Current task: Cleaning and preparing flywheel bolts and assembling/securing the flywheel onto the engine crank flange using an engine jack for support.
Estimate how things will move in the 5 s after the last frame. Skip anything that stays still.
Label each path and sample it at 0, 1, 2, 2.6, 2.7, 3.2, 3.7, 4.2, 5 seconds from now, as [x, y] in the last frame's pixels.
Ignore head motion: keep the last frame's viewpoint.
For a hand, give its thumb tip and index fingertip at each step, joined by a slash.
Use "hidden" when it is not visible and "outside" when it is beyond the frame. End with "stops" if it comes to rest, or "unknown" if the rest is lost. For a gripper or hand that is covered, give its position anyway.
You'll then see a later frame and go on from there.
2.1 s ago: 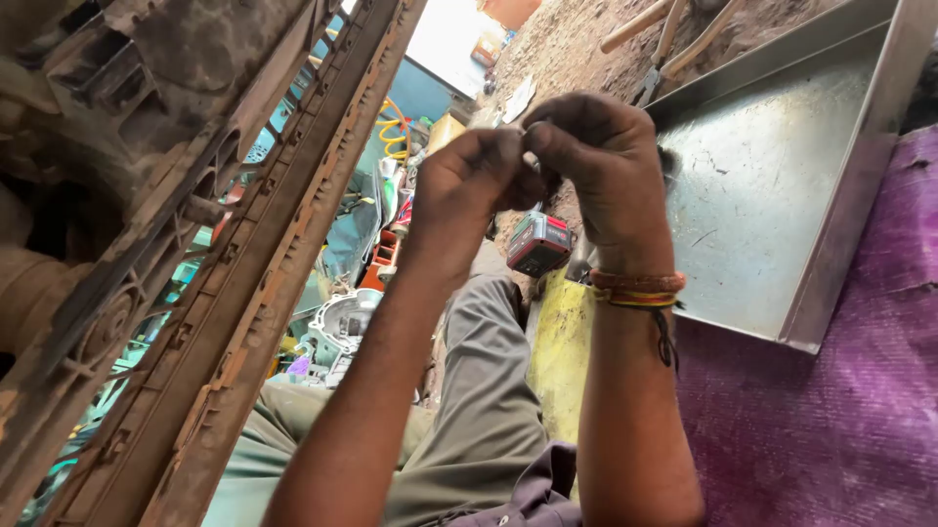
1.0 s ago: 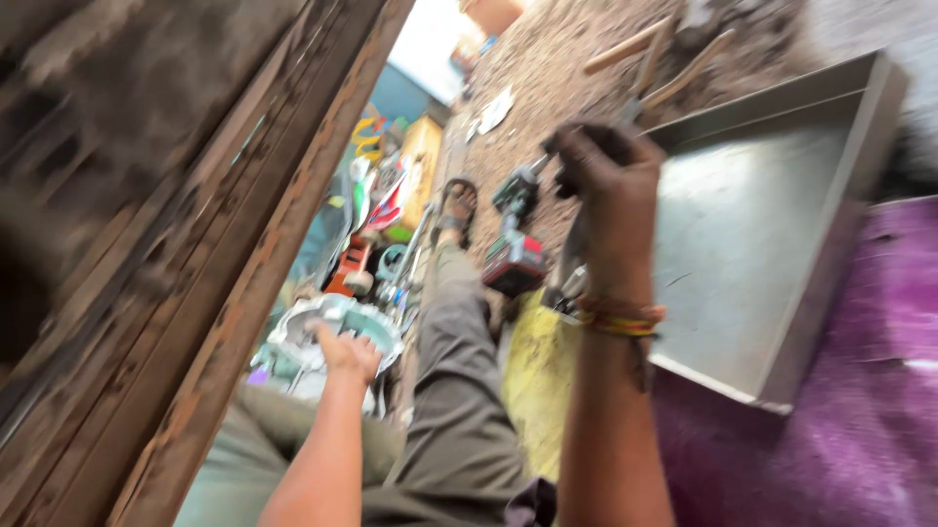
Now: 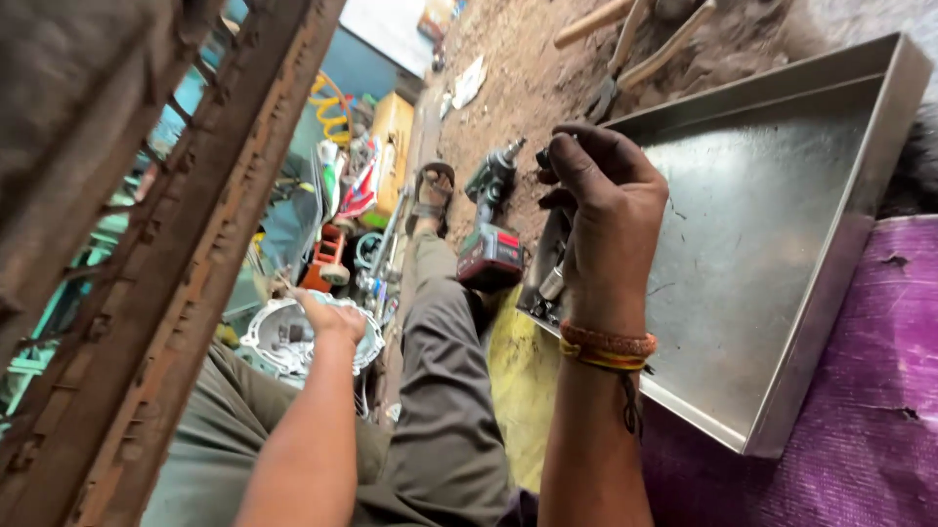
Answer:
dark threaded flywheel bolt: [544, 157] [384, 183] hidden hidden hidden [437, 207] [556, 200] [610, 229] [693, 275]
left hand: [293, 290]/[335, 296] [382, 331]/[387, 353] [374, 249]/[366, 240] [290, 261]/[339, 278] [282, 267]/[332, 284] [304, 286]/[336, 301] [355, 324]/[354, 316] [304, 280]/[344, 295] [327, 290]/[362, 308]
right hand: [563, 139]/[564, 132] [397, 197]/[386, 179] [388, 241]/[390, 232] [429, 227]/[422, 226] [433, 221]/[427, 221] [443, 204]/[435, 199] [596, 209]/[598, 186] unknown

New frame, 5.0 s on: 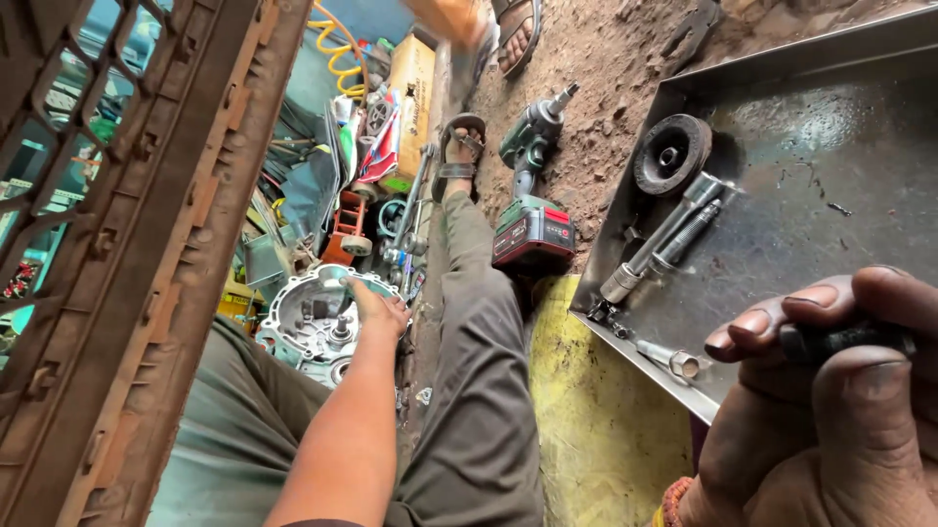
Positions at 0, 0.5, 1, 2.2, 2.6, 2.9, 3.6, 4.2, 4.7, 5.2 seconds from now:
dark threaded flywheel bolt: [843, 341] [846, 323] [850, 303] outside hidden hidden hidden hidden hidden hidden
flattened black sealant tube: hidden hidden hidden [324, 282] [331, 355] [775, 433] hidden hidden hidden hidden
left hand: [341, 277]/[379, 294] [344, 288]/[385, 306] [361, 292]/[380, 313] [326, 293]/[320, 283] [330, 375]/[313, 357] unknown
right hand: [863, 387]/[847, 336] [845, 365]/[825, 312] [881, 362]/[854, 300] outside unknown

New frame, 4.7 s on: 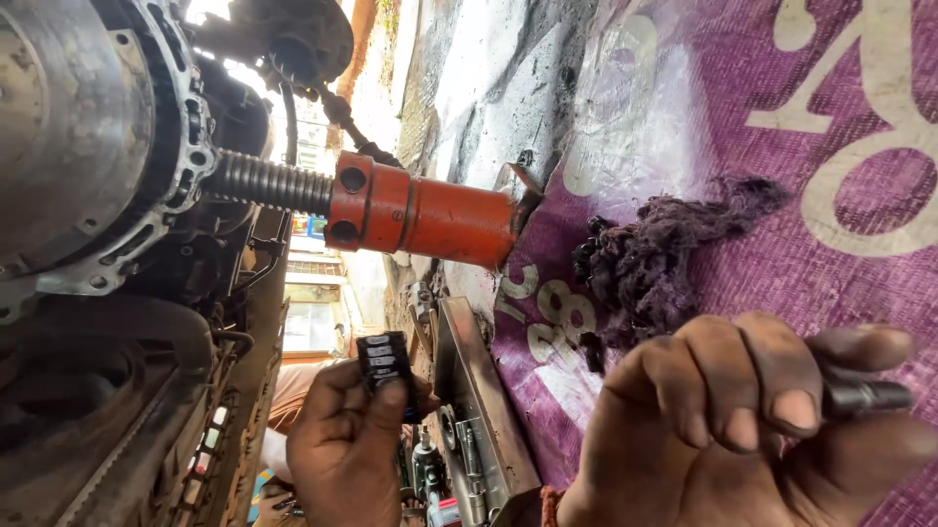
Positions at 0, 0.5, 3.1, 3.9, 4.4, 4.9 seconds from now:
flattened black sealant tube: [387, 373] [359, 336] hidden [498, 395] stops
dark purple cleaning rag: [657, 261] [657, 261] [525, 238] [472, 292] [455, 302] [303, 295]
left hand: [390, 380]/[382, 367] [354, 362]/[363, 347] [521, 227]/[515, 219] [420, 279]/[443, 254] [406, 322]/[411, 307] [288, 304]/[272, 281]
right hand: [884, 448]/[828, 394] [374, 366]/[379, 335] [558, 394]/[549, 356] [458, 323]/[466, 276] [429, 340]/[439, 290] [467, 275]/[446, 290]

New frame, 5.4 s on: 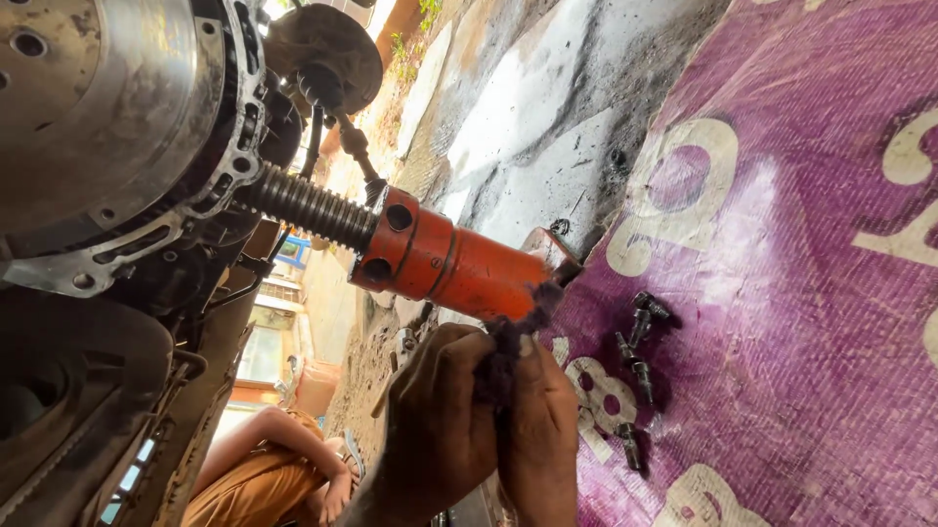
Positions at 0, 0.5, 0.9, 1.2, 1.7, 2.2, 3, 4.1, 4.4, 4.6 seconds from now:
dark threaded flywheel bolt: hidden hidden [502, 334] [493, 341] [478, 355] [496, 350] hidden [642, 261] stops
dark purple cleaning rag: [506, 356] [447, 310] [371, 323] [482, 337] [428, 328] [289, 339] [450, 338] [677, 299] [647, 308] [574, 298]
left hand: [491, 371]/[486, 344] [420, 299]/[434, 301] [354, 321]/[360, 307] [489, 349]/[490, 331] [436, 323]/[445, 311] [276, 324]/[281, 316] [423, 314]/[447, 298] [660, 326]/[683, 289] [648, 329]/[630, 302] [602, 316]/[593, 295]
right hand: [529, 347]/[487, 348] [460, 365]/[466, 355] [525, 347]/[512, 338] [519, 352]/[505, 343] [524, 357]/[496, 366] [524, 343]/[505, 337] [506, 360]/[498, 342] [607, 403]/[589, 370] [662, 402]/[643, 361] [703, 427]/[690, 384]

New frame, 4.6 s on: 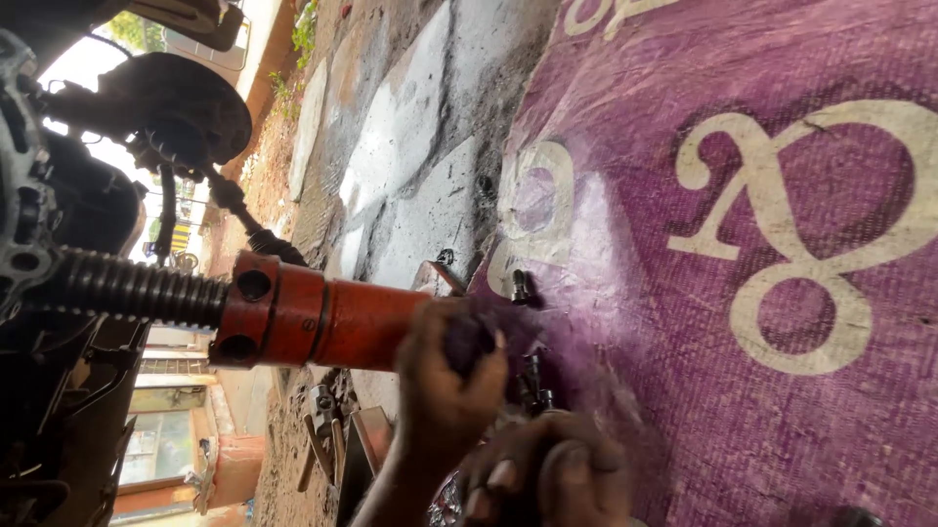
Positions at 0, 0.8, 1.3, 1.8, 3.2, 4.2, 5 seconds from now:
dark threaded flywheel bolt: hidden hidden [369, 430] hidden [358, 406] hidden hidden
dark purple cleaning rag: [469, 340] [386, 379] [304, 426] [395, 404] [296, 395] [377, 415] [352, 402]
left hand: [498, 353]/[487, 333] [332, 368]/[388, 351] [273, 385]/[308, 401] [383, 473]/[356, 373] [267, 371]/[306, 369] [337, 421]/[344, 392] [321, 374]/[354, 355]
right hand: [582, 464]/[561, 425] [383, 428]/[397, 376] [383, 434]/[385, 398] [414, 409]/[400, 397] [370, 407]/[379, 368] [409, 382]/[408, 374] [386, 414]/[388, 403]

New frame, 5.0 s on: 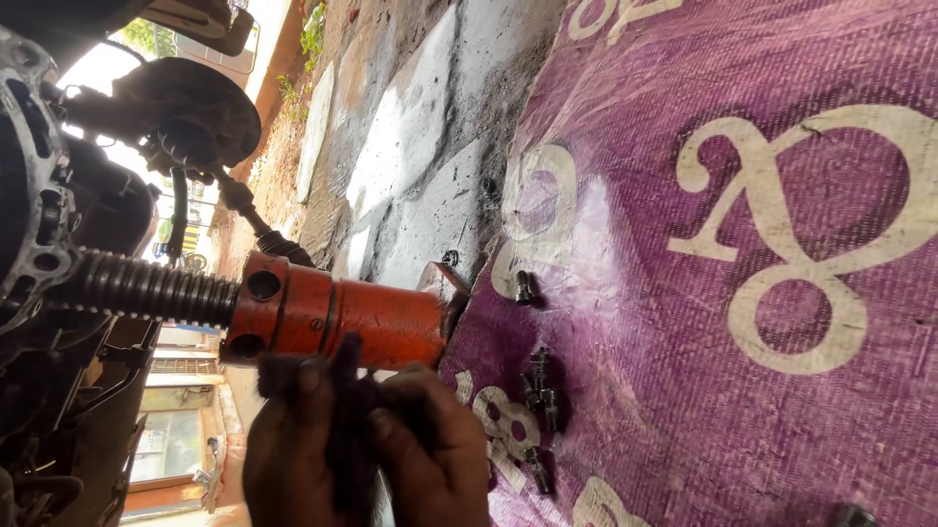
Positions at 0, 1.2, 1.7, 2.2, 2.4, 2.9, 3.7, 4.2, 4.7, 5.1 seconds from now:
dark threaded flywheel bolt: hidden hidden hidden hidden [412, 368] [395, 375] [366, 385] [323, 373] hidden hidden
dark purple cleaning rag: [337, 403] [551, 354] [420, 334] [354, 392] [339, 387] [398, 369] [373, 466] [405, 404] [374, 429] [425, 400]
left hand: [306, 375]/[339, 356] [536, 372]/[534, 325] [420, 344]/[415, 322] [366, 391]/[357, 354] [333, 394]/[341, 366] [382, 378]/[384, 364] [366, 413]/[371, 370] [318, 390]/[313, 345] [342, 434]/[343, 394] [382, 478]/[376, 447]

